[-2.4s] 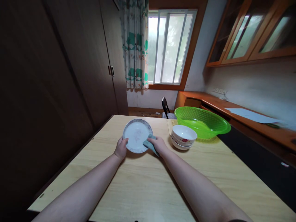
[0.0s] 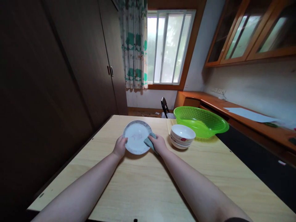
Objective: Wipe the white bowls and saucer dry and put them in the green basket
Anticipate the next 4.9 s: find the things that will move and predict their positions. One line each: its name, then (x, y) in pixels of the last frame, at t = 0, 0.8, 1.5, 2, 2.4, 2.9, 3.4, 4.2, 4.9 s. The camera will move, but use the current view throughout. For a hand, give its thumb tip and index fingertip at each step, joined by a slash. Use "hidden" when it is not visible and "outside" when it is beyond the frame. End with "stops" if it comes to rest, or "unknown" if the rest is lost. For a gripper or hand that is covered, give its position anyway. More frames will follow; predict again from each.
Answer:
white saucer with patterned rim: (138, 138) (137, 137) (137, 137) (139, 134) (138, 138) (136, 137) (139, 141) (140, 143) (143, 143)
grey-green dishcloth: (149, 141) (148, 144) (148, 145) (147, 145) (149, 143) (147, 145) (149, 143) (141, 146) (142, 153)
left hand: (128, 138)/(129, 139) (126, 137)/(128, 139) (126, 133)/(129, 135) (134, 141)/(135, 133) (128, 140)/(131, 136) (126, 137)/(129, 135) (129, 139)/(132, 138) (132, 138)/(136, 136) (133, 138)/(137, 138)
right hand: (148, 136)/(149, 138) (147, 138)/(147, 141) (147, 138)/(146, 141) (148, 138)/(147, 139) (148, 136)/(148, 139) (146, 138)/(146, 141) (150, 135)/(150, 138) (146, 133)/(147, 131) (144, 142)/(141, 137)

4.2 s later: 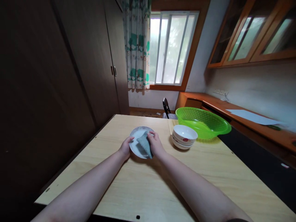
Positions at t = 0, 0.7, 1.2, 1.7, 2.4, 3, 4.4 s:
white saucer with patterned rim: (142, 142) (145, 142) (142, 138) (143, 138) (149, 150) (147, 149) (144, 143)
grey-green dishcloth: (144, 146) (144, 153) (139, 144) (137, 144) (144, 139) (145, 137) (150, 139)
left hand: (134, 137)/(138, 136) (135, 138)/(140, 137) (131, 135)/(135, 134) (130, 133)/(136, 132) (139, 138)/(143, 139) (137, 137)/(143, 138) (133, 135)/(140, 134)
right hand: (148, 133)/(149, 131) (147, 141)/(144, 136) (140, 148)/(139, 149) (139, 150)/(134, 146) (143, 142)/(138, 138) (146, 140)/(143, 135) (151, 140)/(146, 137)

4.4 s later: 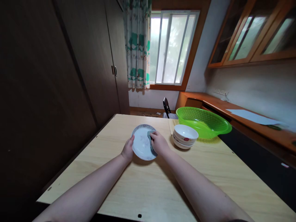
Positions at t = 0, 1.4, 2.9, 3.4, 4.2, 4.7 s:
white saucer with patterned rim: (145, 142) (142, 138) (144, 128) (144, 133) (140, 135) (142, 138)
grey-green dishcloth: (151, 138) (148, 138) (156, 137) (154, 134) (150, 130) (155, 140)
left hand: (134, 134)/(140, 134) (132, 133)/(139, 133) (130, 129)/(136, 129) (133, 135)/(137, 130) (133, 134)/(136, 130) (137, 138)/(139, 131)
right hand: (152, 139)/(147, 137) (149, 138)/(146, 137) (148, 137)/(148, 135) (158, 127)/(153, 127) (153, 134)/(152, 134) (157, 129)/(156, 131)

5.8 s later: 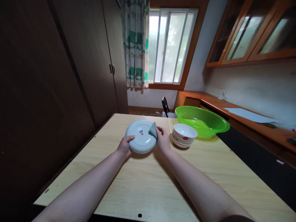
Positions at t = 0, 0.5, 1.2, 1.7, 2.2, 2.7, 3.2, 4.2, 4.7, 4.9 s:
right hand: (157, 129)/(157, 127) (154, 130)/(153, 129) (154, 129)/(154, 123) (154, 129)/(154, 122) (152, 129)/(150, 124) (153, 130)/(156, 131) (158, 127)/(156, 131) (154, 130)/(155, 126) stops

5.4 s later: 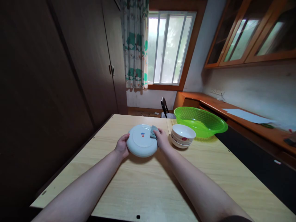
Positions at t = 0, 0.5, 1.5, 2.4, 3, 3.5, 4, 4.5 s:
white saucer with patterned rim: (142, 141) (141, 134) (141, 142) stops
left hand: (130, 133)/(135, 133) (135, 136)/(135, 127) (133, 139)/(137, 131) stops

